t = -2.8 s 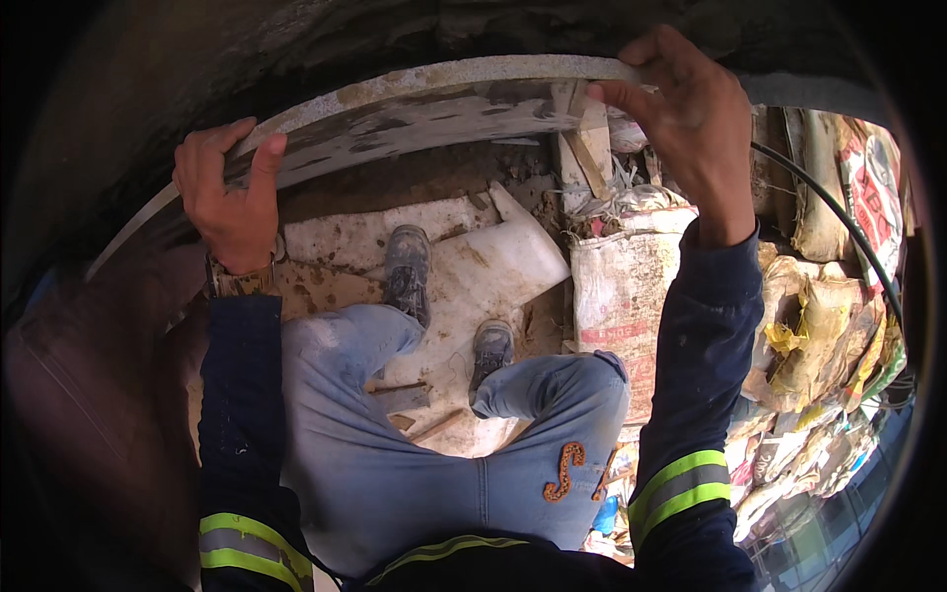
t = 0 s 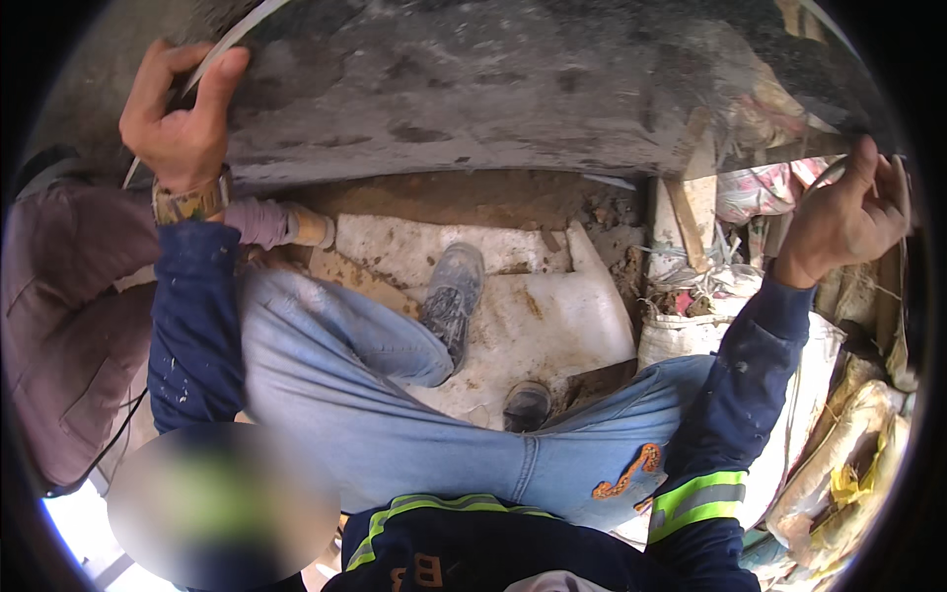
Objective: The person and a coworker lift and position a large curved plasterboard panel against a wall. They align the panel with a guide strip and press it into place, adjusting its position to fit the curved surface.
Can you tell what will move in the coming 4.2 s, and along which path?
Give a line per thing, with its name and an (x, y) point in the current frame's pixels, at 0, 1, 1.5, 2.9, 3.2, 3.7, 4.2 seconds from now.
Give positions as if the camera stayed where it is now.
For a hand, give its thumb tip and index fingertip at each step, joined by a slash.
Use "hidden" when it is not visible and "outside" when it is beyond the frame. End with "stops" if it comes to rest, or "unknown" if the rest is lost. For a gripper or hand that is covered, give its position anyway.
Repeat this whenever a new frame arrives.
large dark gray stone panel: (473, 92) (614, 90) (621, 71) (367, 142) (427, 73) (567, 87) (393, 118)
left hand: (227, 52)/(200, 61) (212, 61)/(189, 71) (221, 64)/(193, 75) (279, 38)/(228, 43) (273, 5)/(232, 16) (227, 44)/(192, 70) (267, 41)/(222, 47)

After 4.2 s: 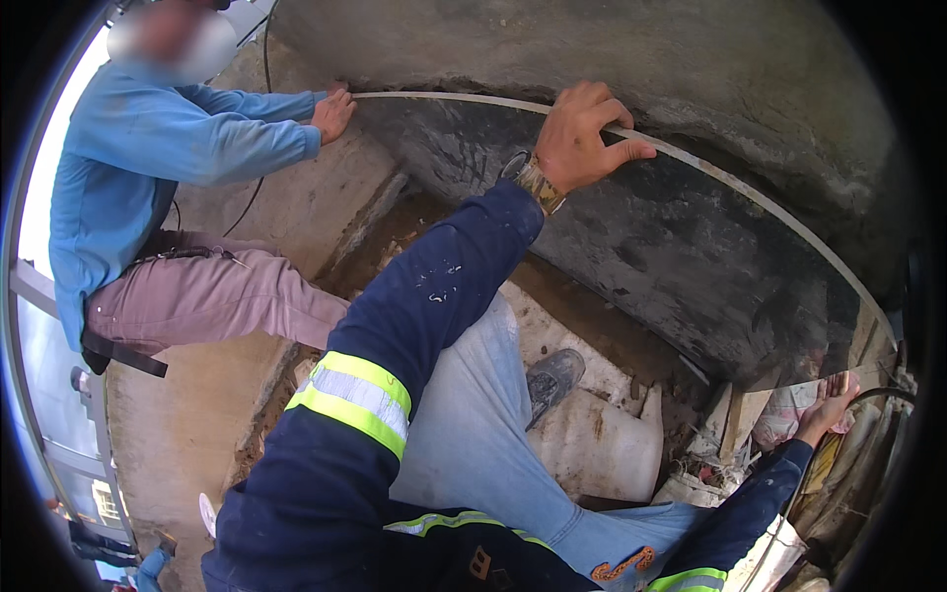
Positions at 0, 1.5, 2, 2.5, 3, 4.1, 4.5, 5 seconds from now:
large dark gray stone panel: (629, 240) (668, 237) (630, 238) (639, 239) (693, 251) (630, 249) (639, 240) (666, 232)
left hand: (649, 155)/(621, 125) (595, 122)/(569, 108) (613, 136)/(577, 116) (608, 139)/(576, 120) (572, 120)/(548, 110) (682, 170)/(674, 143) (681, 169)/(674, 141) (688, 162)/(686, 134)
right hand: (854, 379)/(846, 363) (841, 354)/(827, 333) (833, 348)/(829, 328) (834, 355)/(832, 333) (839, 348)/(823, 328) (848, 360)/(832, 336) (848, 363)/(832, 337) (848, 372)/(832, 342)

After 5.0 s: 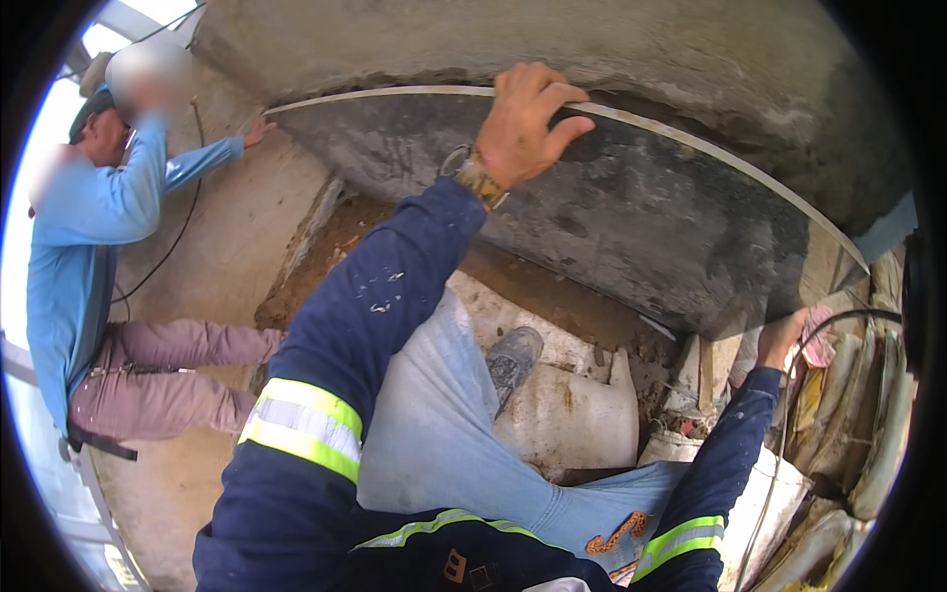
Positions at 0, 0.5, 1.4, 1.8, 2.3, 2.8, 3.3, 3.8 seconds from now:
large dark gray stone panel: (577, 204) (642, 230) (650, 220) (609, 211) (579, 207) (545, 235) (626, 208) (590, 222)
left hand: (573, 131)/(566, 104) (533, 127)/(525, 104) (526, 123)/(516, 97) (488, 108)/(473, 88) (481, 113)/(464, 86) (443, 120)/(434, 88) (504, 121)/(481, 97) (460, 119)/(439, 87)
right hand: (808, 295)/(785, 272) (800, 280)/(774, 252) (791, 268)/(777, 256) (772, 315)/(769, 309) (810, 326)/(796, 324) (811, 325)/(797, 317) (739, 351)/(720, 348) (667, 323)/(649, 317)

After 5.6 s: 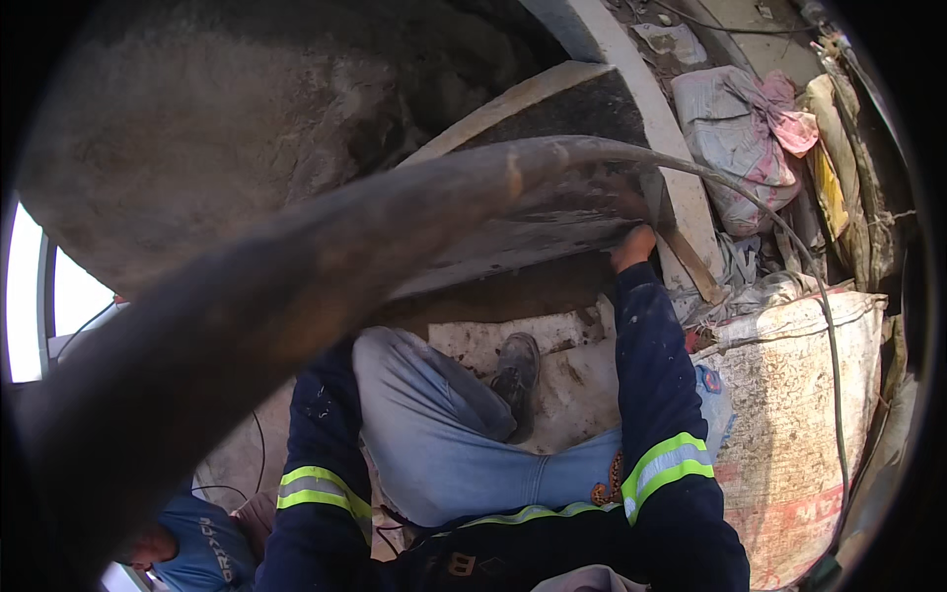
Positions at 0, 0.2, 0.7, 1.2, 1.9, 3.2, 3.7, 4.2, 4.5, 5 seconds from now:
large dark gray stone panel: (488, 244) (443, 233) (442, 263) (443, 257) (431, 256) (436, 239) (436, 238) (444, 240) (456, 216) (465, 216)
left hand: (318, 264)/(303, 245) (308, 273)/(298, 262) (311, 278)/(301, 262) (319, 262)/(304, 245) (317, 289)/(288, 281) (303, 281)/(281, 276) (307, 269)/(289, 264) (302, 269)/(281, 263) stops
right hand: (633, 227)/(628, 234) (666, 210)/(657, 211) (645, 204)/(674, 162) (760, 126)/(703, 75) (689, 131)/(668, 127) (695, 137)/(683, 128) (692, 122)/(669, 126) (645, 129)/(618, 128) (647, 126)/(612, 123) (640, 130)/(622, 130)

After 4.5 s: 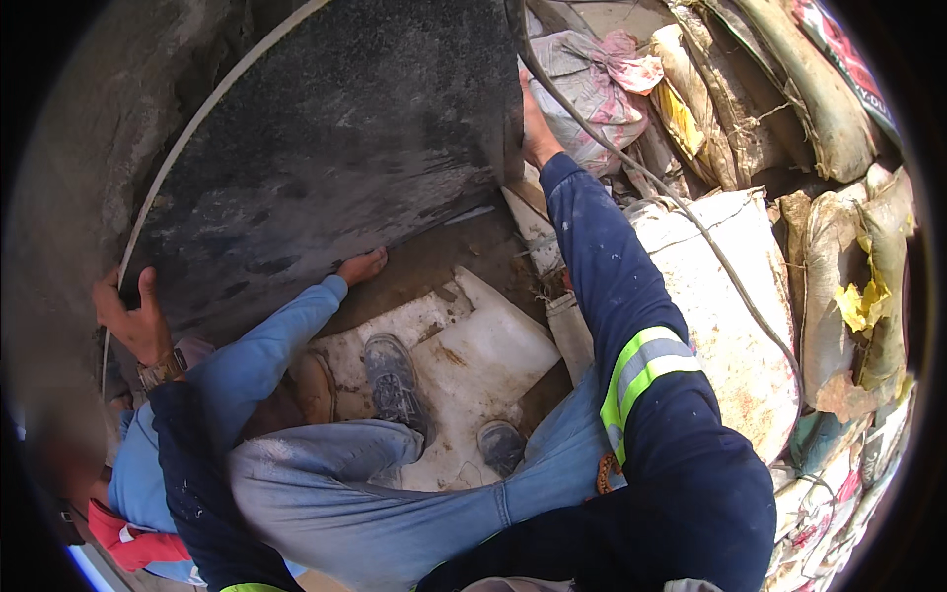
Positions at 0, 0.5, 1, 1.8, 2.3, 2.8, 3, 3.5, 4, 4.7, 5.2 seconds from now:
large dark gray stone panel: (318, 163) (327, 165) (292, 196) (288, 228) (336, 157) (350, 152) (335, 163) (333, 166) (318, 173) (319, 162) (343, 157)
left hand: (143, 263)/(117, 267) (149, 259)/(123, 261) (142, 240)/(95, 230) (116, 260)/(90, 255) (137, 227)/(109, 221) (131, 210)/(104, 220) (124, 229)/(106, 230) (135, 227)/(104, 221) (198, 166)/(169, 159) (168, 160)/(133, 148) (195, 148)/(167, 150)
right hand: (524, 68)/(481, 75) (514, 76)/(488, 86) (503, 81)/(477, 93) (516, 164)/(508, 152) (515, 190)/(526, 163) (518, 180)/(527, 163) (514, 183)/(521, 163) (520, 184)/(526, 166) (515, 186)/(520, 165) (553, 148)/(553, 136) (548, 186)/(552, 171)

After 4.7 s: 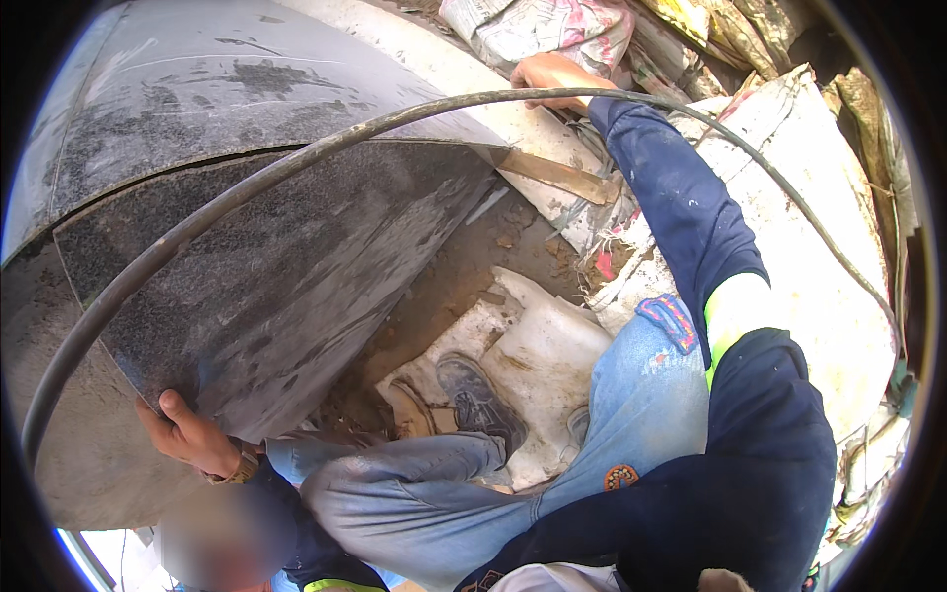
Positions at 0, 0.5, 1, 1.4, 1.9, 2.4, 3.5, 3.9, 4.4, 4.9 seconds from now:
large dark gray stone panel: (274, 289) (277, 291) (264, 365) (269, 372) (299, 331) (286, 314) (276, 312) (262, 360) (284, 347) (293, 369)
left hand: (161, 391)/(142, 373) (168, 378)/(161, 364) (155, 334)/(154, 324) (156, 323)/(156, 318) (148, 299)/(146, 276) (148, 321)/(145, 302) (153, 317)/(156, 307) (155, 320)/(158, 311) (166, 315)/(148, 301) (196, 352)/(193, 345)
right hand: (525, 104)/(519, 90) (534, 155)/(532, 136) (778, 371)/(788, 358) (739, 363)/(753, 350) (745, 353)/(758, 341) (743, 353)/(756, 341) (749, 354)/(758, 340) (765, 355)/(771, 341) (358, 183)/(395, 96) (407, 152)/(434, 81)

